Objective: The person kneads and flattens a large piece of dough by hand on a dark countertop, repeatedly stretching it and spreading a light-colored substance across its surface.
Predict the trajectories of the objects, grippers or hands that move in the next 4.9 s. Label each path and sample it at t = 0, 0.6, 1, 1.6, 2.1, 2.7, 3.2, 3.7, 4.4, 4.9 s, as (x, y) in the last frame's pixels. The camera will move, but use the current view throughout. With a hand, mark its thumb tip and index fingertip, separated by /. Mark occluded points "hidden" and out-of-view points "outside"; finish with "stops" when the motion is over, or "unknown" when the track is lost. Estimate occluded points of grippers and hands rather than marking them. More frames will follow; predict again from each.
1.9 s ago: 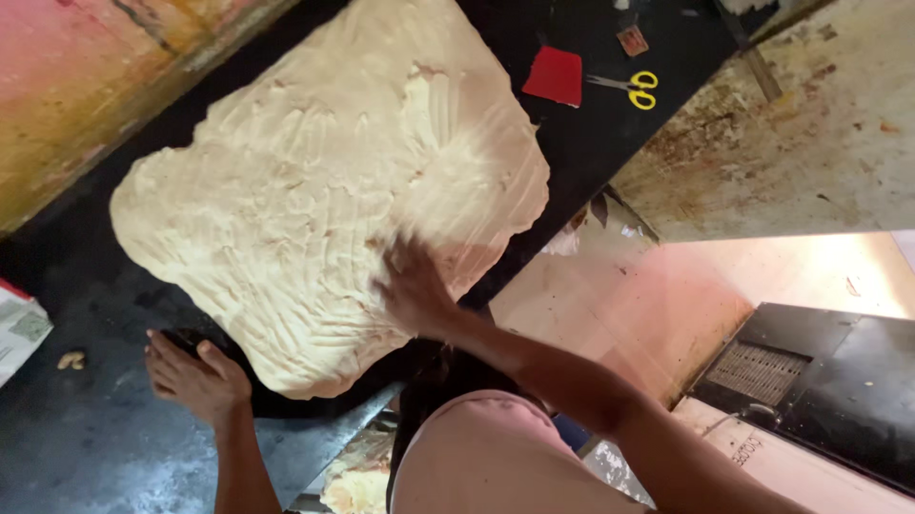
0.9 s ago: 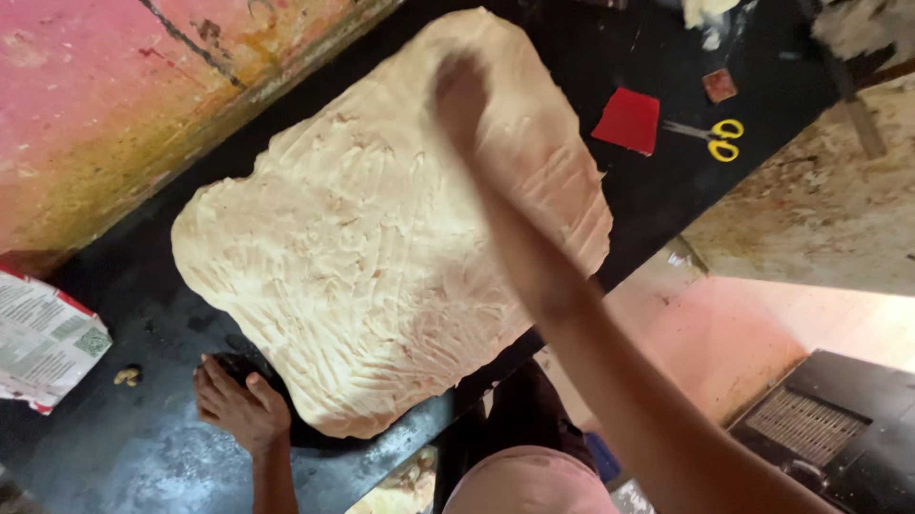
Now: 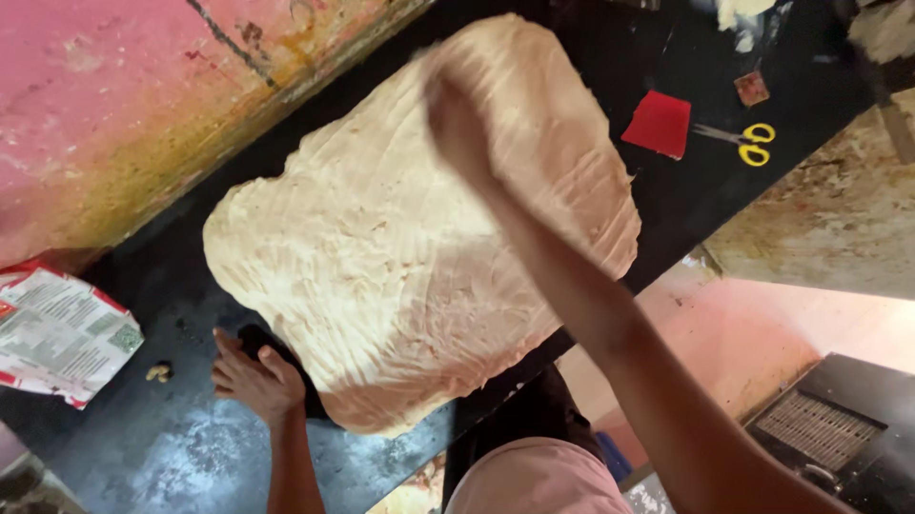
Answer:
handful of white fat: hidden hidden hidden hidden hidden hidden hidden hidden (667, 71) (789, 43)
left hand: (265, 341)/(216, 331) (272, 331)/(219, 325) (278, 332)/(226, 329) (286, 333)/(234, 329) (284, 331)/(234, 322) (277, 340)/(254, 316) (336, 345)/(296, 306) (433, 265)/(392, 217) (337, 242)/(284, 217) (363, 340)/(305, 314)
right hand: (437, 90)/(440, 85) (443, 112)/(437, 67) (607, 152)/(603, 136) (638, 233)/(637, 219) (652, 242)/(648, 214) (529, 324)/(520, 296) (453, 253)/(467, 200) (593, 174)/(592, 138) (658, 75)/(682, 47) (775, 71)/(801, 6)

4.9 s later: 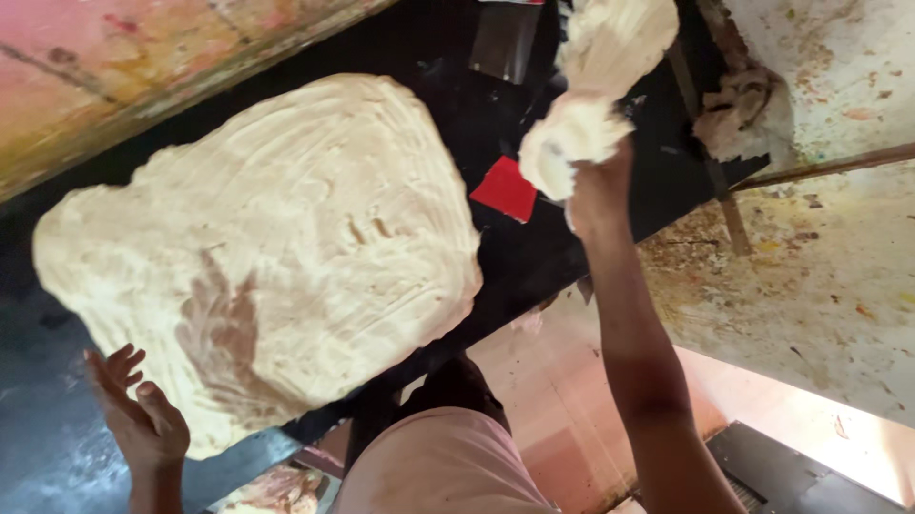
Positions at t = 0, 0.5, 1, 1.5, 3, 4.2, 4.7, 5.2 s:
handful of white fat: (569, 140) (413, 197) (396, 104) hidden hidden hidden hidden hidden
left hand: (148, 382)/(90, 351) (58, 513)/(1, 488) (57, 403)/outside (72, 388)/outside (26, 423)/outside outside outside outside
right hand: (560, 162)/(575, 110) (410, 221)/(420, 197) (388, 91)/(399, 68) (293, 253)/(284, 227) (163, 478)/(169, 461) (169, 390)/(167, 374) (252, 355)/(251, 325) (172, 469)/(155, 451)

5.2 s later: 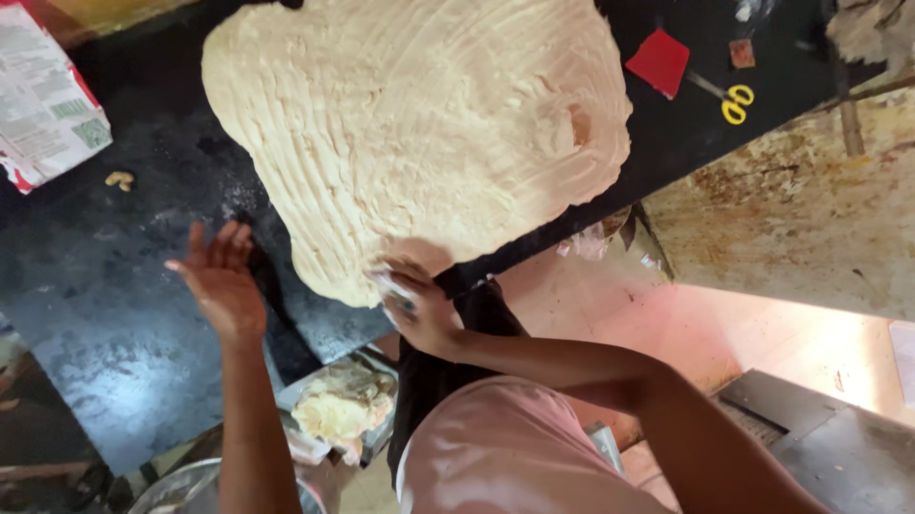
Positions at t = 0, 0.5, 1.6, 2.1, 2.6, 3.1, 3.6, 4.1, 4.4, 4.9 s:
left hand: (169, 268)/(200, 224) (237, 285)/(258, 268) (265, 225)/(214, 201) (267, 225)/(219, 203) (266, 221)/(218, 200) (272, 232)/(220, 210) (274, 221)/(227, 201) (284, 215)/(227, 191) (282, 207)/(228, 188) (291, 211)/(231, 195)
right hand: (373, 302)/(358, 283) (457, 264)/(448, 239) outside outside (328, 47)/(347, 45) (275, 93)/(263, 77) (596, 80)/(614, 41) (578, 39)/(604, 8) (494, 115)/(499, 105) outside

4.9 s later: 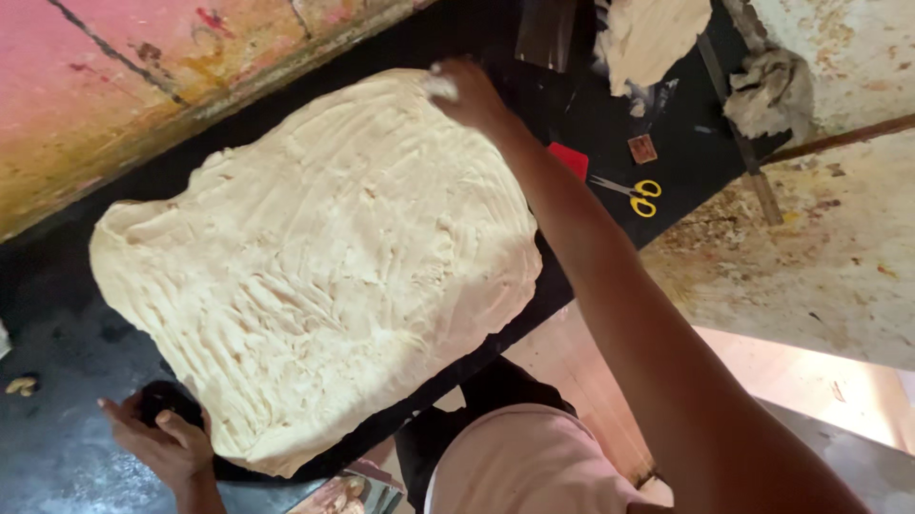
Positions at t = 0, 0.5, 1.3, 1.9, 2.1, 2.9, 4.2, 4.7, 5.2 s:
left hand: (169, 409)/(106, 405) (154, 406)/(104, 395) (126, 431)/(79, 414) (103, 453)/(69, 427) (99, 460)/(61, 433) (104, 462)/(54, 443) (101, 457)/(53, 438) (111, 446)/(61, 440) (143, 444)/(87, 436)
right hand: (427, 96)/(426, 70) (522, 236)/(525, 214) (321, 233)/(323, 222) (170, 345)/(174, 340) (268, 447)/(270, 435) (103, 301)/(79, 285) (359, 112)/(385, 126) (174, 282)/(179, 284) (451, 58)/(455, 34)

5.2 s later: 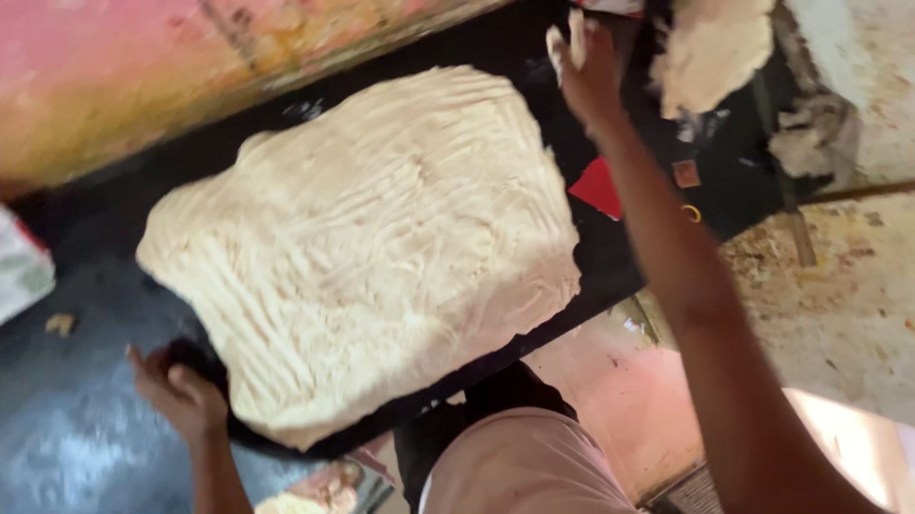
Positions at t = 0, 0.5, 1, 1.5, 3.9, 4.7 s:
left hand: (183, 366)/(132, 348) (159, 403)/(172, 366) (113, 459)/(174, 392) (137, 455)/(177, 394) (207, 425)/(140, 446) (164, 383)/(107, 375)
right hand: (552, 41)/(560, 17) (232, 238)/(218, 193) (214, 347)/(220, 306) (253, 410)/(241, 403) (634, 73)/(619, 57) (461, 191)/(473, 182)

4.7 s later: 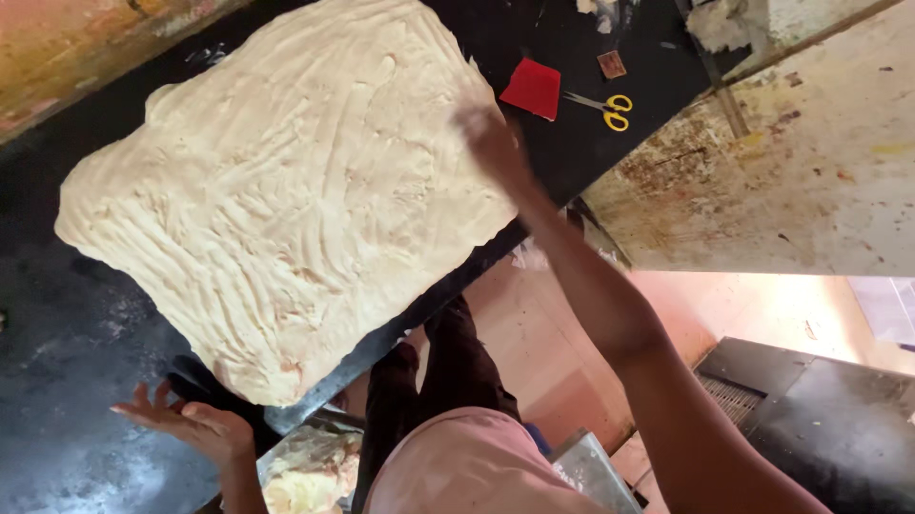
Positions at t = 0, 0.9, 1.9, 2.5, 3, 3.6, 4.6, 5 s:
large sheet of dough: (297, 197) (297, 197) (297, 197) (297, 197) (297, 197) (297, 221) (314, 269) (302, 225)
left hand: (186, 399)/(122, 404) (120, 462)/(135, 396) (179, 476)/(220, 415) outside/(220, 436) (200, 465)/(261, 405) (225, 446)/(277, 394) outside/(275, 458) (131, 439)/(221, 355)
right hand: (447, 150)/(456, 139) (326, 352)/(317, 343) (231, 205)/(236, 199) (231, 400)/(219, 392) (363, 352)/(330, 339) (349, 328)/(337, 300) (447, 351)/(404, 324) (333, 216)/(316, 166)

